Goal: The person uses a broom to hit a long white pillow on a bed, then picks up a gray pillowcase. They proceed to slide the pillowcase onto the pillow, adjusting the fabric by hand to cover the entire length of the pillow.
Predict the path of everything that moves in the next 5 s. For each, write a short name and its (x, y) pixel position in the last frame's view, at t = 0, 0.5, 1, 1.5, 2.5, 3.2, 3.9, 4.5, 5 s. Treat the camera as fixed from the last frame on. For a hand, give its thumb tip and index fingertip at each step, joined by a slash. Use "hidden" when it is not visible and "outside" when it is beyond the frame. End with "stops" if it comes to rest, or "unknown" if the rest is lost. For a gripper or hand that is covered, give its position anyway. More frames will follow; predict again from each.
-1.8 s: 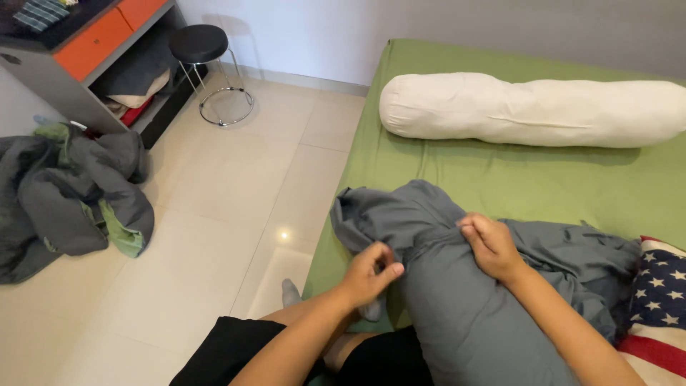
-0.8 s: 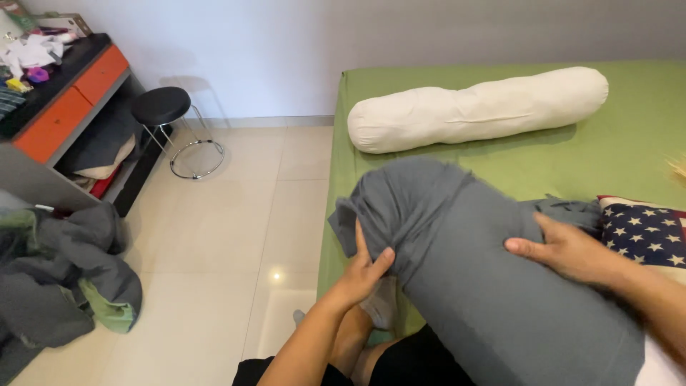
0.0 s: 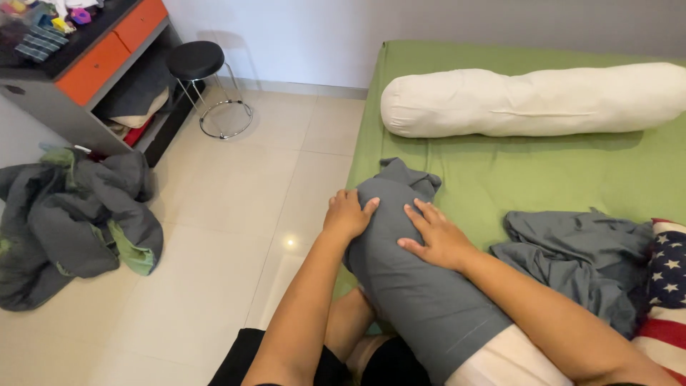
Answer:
gray pillowcase: (420, 273) (410, 285) (406, 282) (419, 275) (435, 285) (429, 302) (422, 285) (428, 293) (447, 289)
long pinkish-white bolster pillow: (504, 362) (506, 368) (492, 371) (533, 360) (555, 379) (540, 370) (545, 349) (544, 370) (560, 379)
left hand: (374, 201)/(359, 191) (340, 201)/(336, 202) (364, 161)/(355, 168) (340, 176)/(343, 185) (361, 170)/(350, 168) (396, 224)/(392, 225) (373, 234)/(366, 223) (402, 274)/(396, 275) (371, 263)/(363, 248)
right hand: (403, 244)/(407, 207) (389, 292)/(370, 252) (380, 286)/(366, 245) (424, 240)/(449, 225) (434, 255)/(451, 221) (412, 254)/(421, 248) (416, 229)/(428, 230) (434, 245)/(425, 236) (450, 263)/(448, 224)

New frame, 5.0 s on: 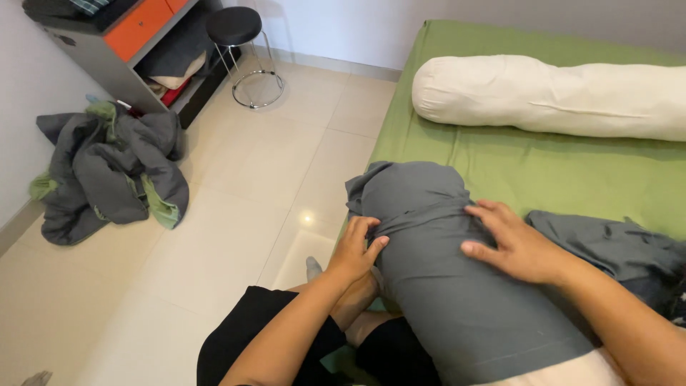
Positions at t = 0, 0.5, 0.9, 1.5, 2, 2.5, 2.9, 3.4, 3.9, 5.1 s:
gray pillowcase: (459, 273) (436, 246) (443, 259) (448, 257) (407, 254) (407, 253) (404, 249) (405, 248) (413, 253) (391, 226)
long pinkish-white bolster pillow: (568, 374) (524, 369) outside outside outside (548, 367) (529, 371) (560, 328) (564, 378) (537, 210)
left hand: (383, 240)/(377, 225) (421, 262)/(416, 259) (416, 207)/(413, 187) (401, 174)/(383, 183) (334, 139)/(326, 150) (323, 178)/(311, 187) (338, 207)/(326, 183) (321, 155)/(312, 162) (330, 197)/(317, 203) (305, 216)/(289, 209)
right hand: (465, 248)/(468, 208) (450, 270)/(465, 232) (443, 265)/(437, 251) (525, 377)/(454, 319) (513, 360)/(496, 332) (558, 291)/(548, 272) (469, 320)/(444, 297) (509, 381)/(496, 353) (622, 360)/(633, 367) (480, 258)/(498, 249)

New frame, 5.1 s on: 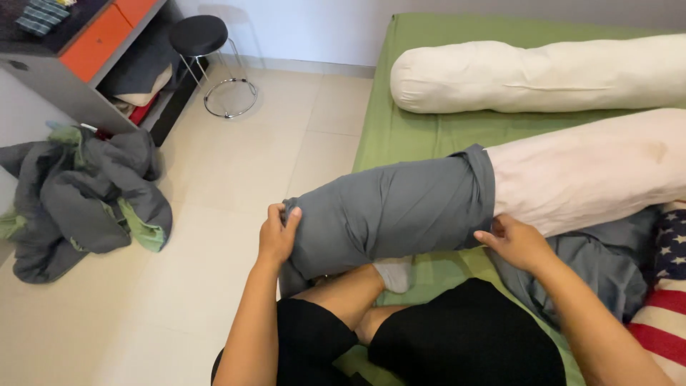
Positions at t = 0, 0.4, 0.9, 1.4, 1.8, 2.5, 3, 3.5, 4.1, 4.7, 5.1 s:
gray pillowcase: (388, 214) (382, 212) (403, 213) (423, 223) (423, 235) (428, 237) (430, 219) (443, 262) (444, 248) (400, 240) (409, 267)
long pinkish-white bolster pillow: (525, 184) (508, 177) (551, 160) (562, 150) (602, 152) (609, 166) (656, 142) (596, 310) (572, 302) hidden hidden
left hand: (301, 213)/(285, 207) (326, 222)/(295, 215) (309, 203)/(292, 205) (298, 201)/(288, 210) (325, 225)/(306, 221) (339, 287)/(310, 273) (319, 284)/(308, 270) (361, 207)/(356, 193) (345, 209)/(336, 191) (351, 216)/(342, 212) (350, 196)/(347, 194)
right hand: (476, 237)/(492, 227) (458, 192)/(476, 202) (524, 218)/(523, 225) (593, 194)/(578, 194) (510, 152)/(522, 155) (517, 178)/(529, 164) (556, 130)/(575, 155) (583, 379)/(609, 364) (486, 222)/(486, 211) (386, 206)/(381, 184) (381, 215)/(372, 189)

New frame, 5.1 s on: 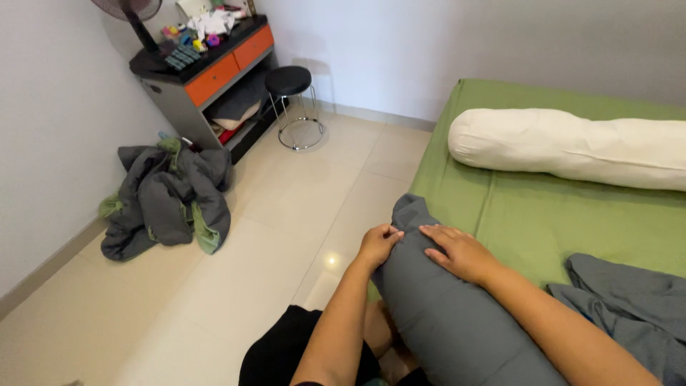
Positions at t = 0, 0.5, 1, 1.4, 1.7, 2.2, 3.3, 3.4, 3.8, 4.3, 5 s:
gray pillowcase: (450, 311) (464, 330) (459, 320) (467, 319) (480, 313) (525, 319) (459, 321) (463, 323) (447, 321) (461, 310) (469, 324)
left hand: (401, 233)/(398, 231) (394, 263)/(392, 256) (404, 296)/(398, 292) (413, 310)/(404, 300) (424, 318)/(403, 264) (445, 313)/(437, 268) (469, 250)/(461, 246) (474, 258)/(464, 256) (455, 271)/(457, 259) (421, 256)/(415, 255) (414, 282)/(400, 263)
right hand: (429, 254)/(424, 228) (450, 238)/(446, 236) (453, 248)/(461, 251) (463, 261)/(457, 246) (502, 266)/(492, 278) (500, 278)/(524, 235) (441, 306)/(450, 267) (452, 301)/(449, 275) (455, 264)/(443, 241) (456, 246)/(468, 257) (450, 262)/(441, 253)

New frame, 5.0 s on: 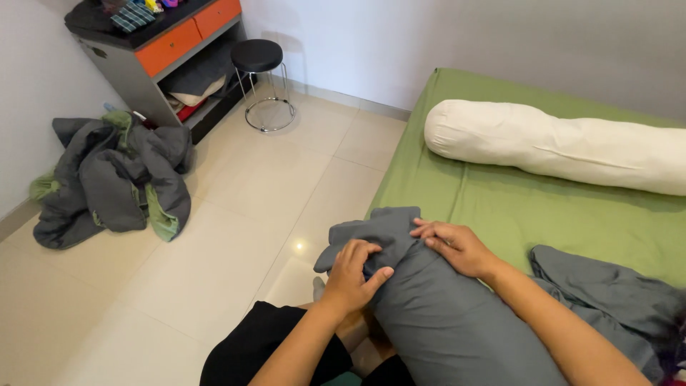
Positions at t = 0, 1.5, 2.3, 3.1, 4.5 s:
gray pillowcase: (445, 311) (501, 307) (473, 312) (472, 315) (478, 309)
left hand: (390, 269)/(377, 249) (428, 288)/(414, 234) (398, 206)/(399, 208) (404, 201)/(399, 204) (441, 263)/(428, 262)
right hand: (428, 248)/(419, 238) (523, 280)/(531, 264) (427, 280)/(414, 237) (423, 295)/(405, 257) (464, 262)/(467, 243)

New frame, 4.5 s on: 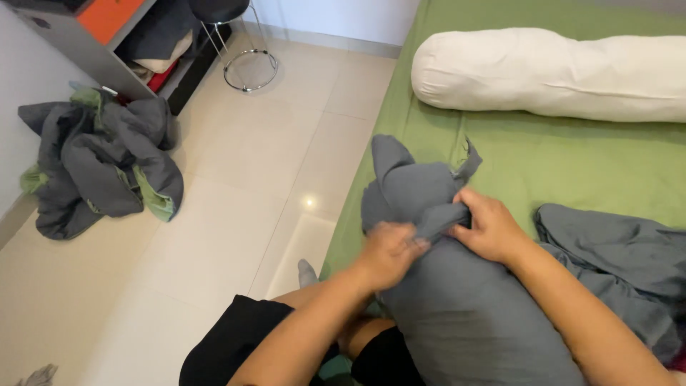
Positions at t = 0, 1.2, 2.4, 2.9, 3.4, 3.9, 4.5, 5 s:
gray pillowcase: (461, 289) (458, 293) (502, 308) (551, 260) (475, 283) (457, 294) (468, 293) (452, 281)
long pinkish-white bolster pillow: hidden (432, 182) (452, 178) (441, 134) outside outside (341, 238) hidden
left hand: (419, 241)/(406, 239) (397, 258)/(391, 251) (426, 313)/(405, 239) (431, 228)/(420, 197) (415, 235)/(416, 220) (402, 191)/(394, 185) (438, 254)/(419, 236) (420, 245)/(399, 233)
right hand: (446, 237)/(450, 215) (455, 231)/(435, 215) (521, 274)/(511, 251) (525, 255)/(560, 243) (435, 259)/(430, 234) (422, 261)/(422, 216) (441, 217)/(421, 193) (451, 256)/(451, 246)

